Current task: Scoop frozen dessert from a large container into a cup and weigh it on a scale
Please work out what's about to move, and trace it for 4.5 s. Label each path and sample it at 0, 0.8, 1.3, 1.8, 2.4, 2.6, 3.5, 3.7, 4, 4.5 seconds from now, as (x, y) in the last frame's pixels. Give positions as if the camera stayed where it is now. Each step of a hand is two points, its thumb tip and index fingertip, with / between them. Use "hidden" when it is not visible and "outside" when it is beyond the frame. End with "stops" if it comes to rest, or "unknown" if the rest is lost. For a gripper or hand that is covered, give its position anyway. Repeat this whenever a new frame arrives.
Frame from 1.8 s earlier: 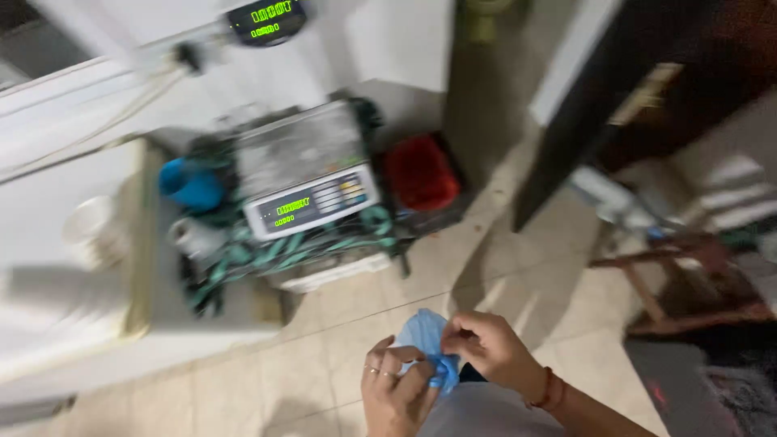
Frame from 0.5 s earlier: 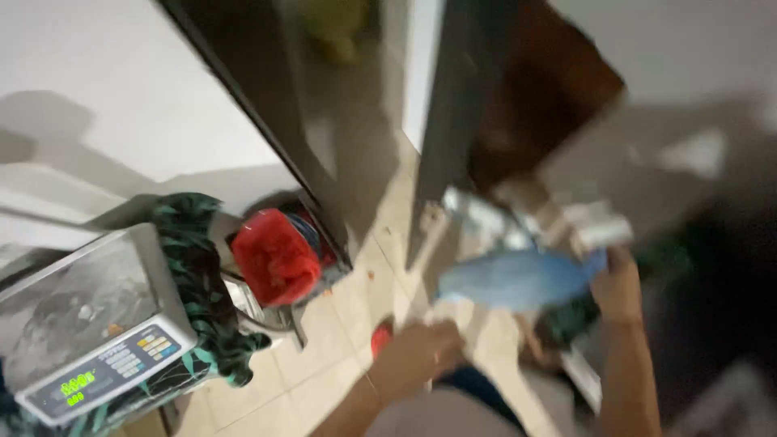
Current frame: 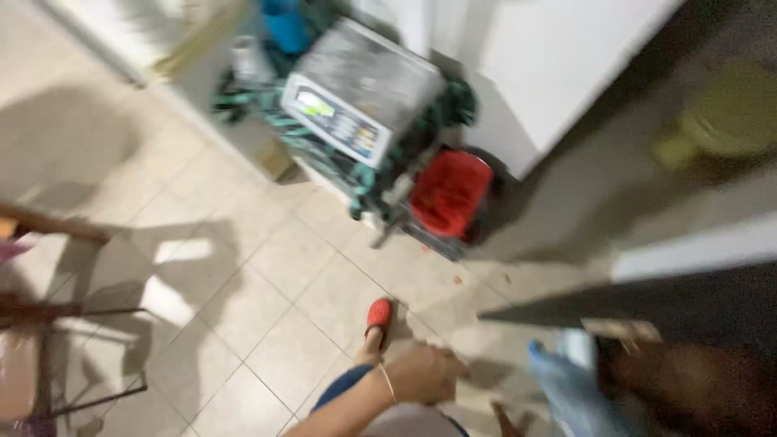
stack of white lids: outside outside outside outside (280, 62) (285, 80) (270, 62) stops
stack of white foam cups: (143, 27) (143, 27) (143, 27) (143, 27) (143, 27) (143, 27) (146, 13) (149, 11) outside (172, 26)
left hand: (448, 387)/(465, 377) (188, 284)/(197, 263) (132, 172)/(139, 163) (86, 68)/(100, 60) (102, 50)/(112, 40) (110, 49)/(122, 42) outside/(132, 29) (109, 5)/(131, 31) outside outside

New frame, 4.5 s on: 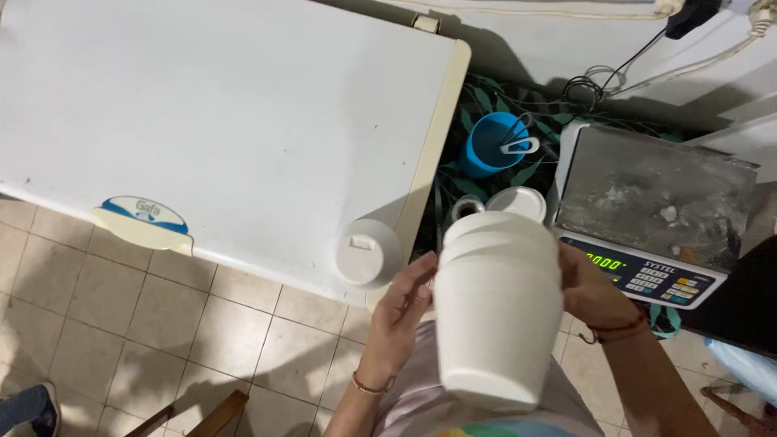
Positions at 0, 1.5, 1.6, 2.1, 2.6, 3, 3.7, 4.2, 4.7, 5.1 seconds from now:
stack of white foam cups: (498, 310) (561, 87) stops
white foam cup: (368, 252) (257, 334) (230, 365) (186, 381) (303, 311) (371, 285) (377, 215) (372, 224) (381, 217) (381, 217)
white chest freezer lid: (218, 127) (232, 159) (229, 156) (240, 108) (460, 4) outside outside stops
left hand: (424, 291)/(429, 258) (247, 373)/(254, 325) (217, 404)/(229, 349) (252, 335)/(207, 328) (240, 343)/(271, 310) (300, 294)/(319, 289) (248, 313)/(243, 304) (109, 197)/(110, 188) (143, 191)/(141, 181) (82, 173)/(72, 162)
right hand: (526, 308)/(514, 247) (390, 268)/(401, 257) (391, 271)/(402, 268) (501, 229)/(506, 165) (480, 84)/(477, 72) (373, 282)/(379, 251) (377, 214)/(383, 204) (326, 207)/(341, 192) (246, 192)/(248, 186) (196, 184)/(204, 180)

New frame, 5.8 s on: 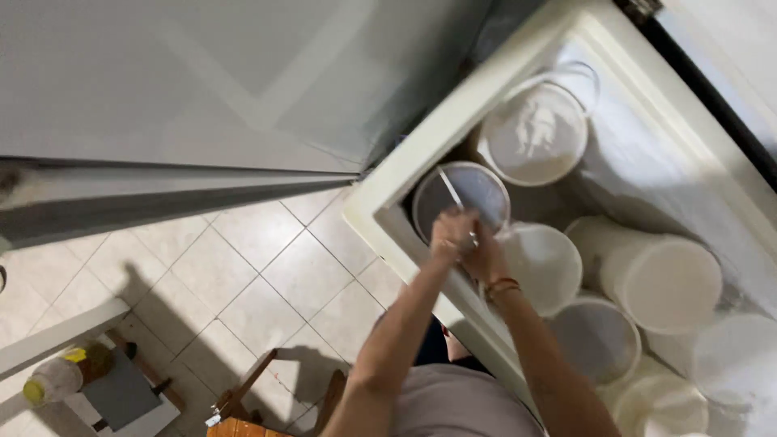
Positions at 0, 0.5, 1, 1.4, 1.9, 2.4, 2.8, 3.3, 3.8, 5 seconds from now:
bucket of chocolate ice cream: (461, 206) (517, 223) (743, 376) outside outside (673, 425) (671, 426) outside (654, 418) (595, 372)
chocolate-stained bucket lid: (461, 200) (543, 223) (776, 384) outside outside (679, 429) (676, 428) outside (662, 422) (763, 380)
left hand: (476, 229)/(475, 227) (640, 292)/(638, 236) outside outside outside outside/(621, 383) outside/(616, 375) outside/(641, 392) (615, 389)/(584, 378) (577, 372)/(551, 334)
right hand: (456, 245)/(471, 221) (603, 275)/(597, 258) outside outside outside outside outside outside outside (728, 418)/(723, 409)

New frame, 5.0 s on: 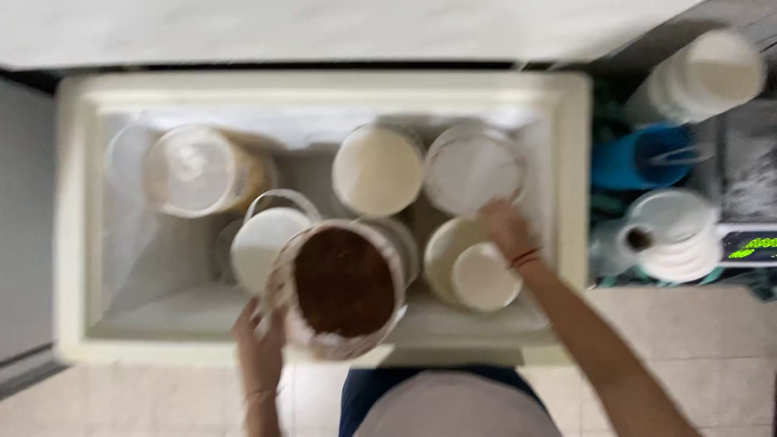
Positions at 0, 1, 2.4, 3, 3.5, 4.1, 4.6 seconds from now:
chocolate-stained bucket lid: (475, 170) (456, 166) stops
metal ice cream spade: (679, 155) (692, 179) (307, 252) (301, 243) (280, 267) (283, 269) (272, 275)
left hand: (277, 312)/(253, 301) (355, 350)/(361, 342) (267, 265)/(285, 246) (248, 276)/(288, 256) (259, 272)/(290, 254) (257, 268)/(283, 254) (262, 269)/(288, 250)
right hand: (483, 217)/(479, 214) (734, 212)/(744, 211) (332, 251)/(326, 249) (351, 244)/(316, 245) (324, 270)/(292, 263) (322, 273)/(303, 271) (326, 265)/(290, 274)

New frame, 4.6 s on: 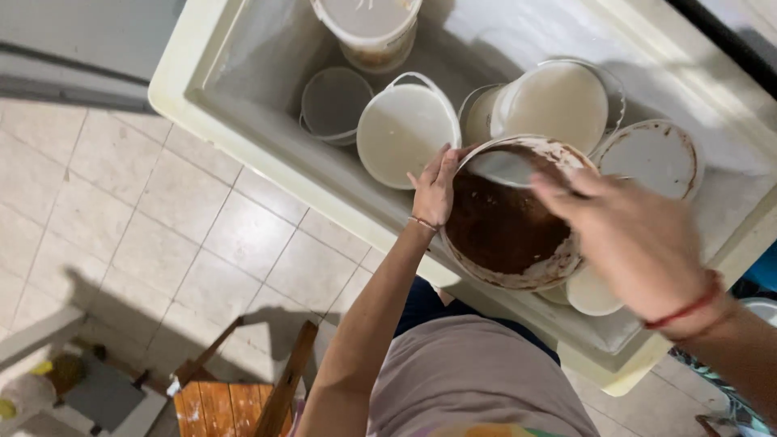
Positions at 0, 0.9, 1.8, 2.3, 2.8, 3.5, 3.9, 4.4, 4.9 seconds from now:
metal ice cream spade: (510, 171) (491, 181) (523, 152) (520, 149) (554, 184) (546, 180) (541, 178) (526, 183) (503, 198)
left hand: (452, 151)/(473, 146) (457, 144)/(472, 143) (473, 152)/(483, 139) (474, 150)/(483, 140) (477, 153)/(484, 144) (490, 139)/(493, 144) (487, 142)/(492, 145) (484, 142)/(490, 145) (484, 140)/(481, 153)
right hand: (587, 201)/(530, 183) (533, 205)/(501, 188) (542, 178)/(539, 159) (534, 167)/(529, 161) (580, 213)/(589, 220) (544, 188)/(562, 203) (537, 203)/(556, 204) (526, 199)/(542, 195) (509, 212)/(510, 203)

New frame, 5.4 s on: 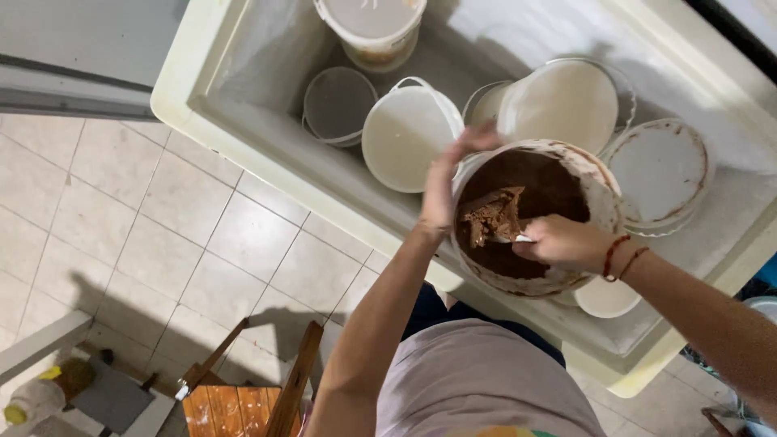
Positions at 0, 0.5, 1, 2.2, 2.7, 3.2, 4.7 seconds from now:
white foam cup: (608, 296) (608, 296) (608, 296) (633, 292) (633, 295) (631, 293) (607, 285)
bucket of chocolate ice cream: (537, 217) (528, 208) (524, 203) (524, 203) (524, 203) (524, 203) (539, 214)
metal ice cream spade: (500, 225) (576, 240) (671, 283) (625, 300) (640, 291) (684, 310) (550, 187)
left hand: (456, 127)/(499, 132) (471, 188)/(458, 157) (484, 277)/(463, 244) (599, 322)/(621, 257) (595, 323)/(622, 261) (595, 328)/(624, 258) (476, 164)/(492, 146)
right hand: (528, 252)/(540, 259) (580, 266)/(615, 294) (668, 315)/(695, 331) (629, 323)/(623, 322) (644, 304)/(640, 317) (698, 345)/(697, 353) (590, 213)/(588, 220)

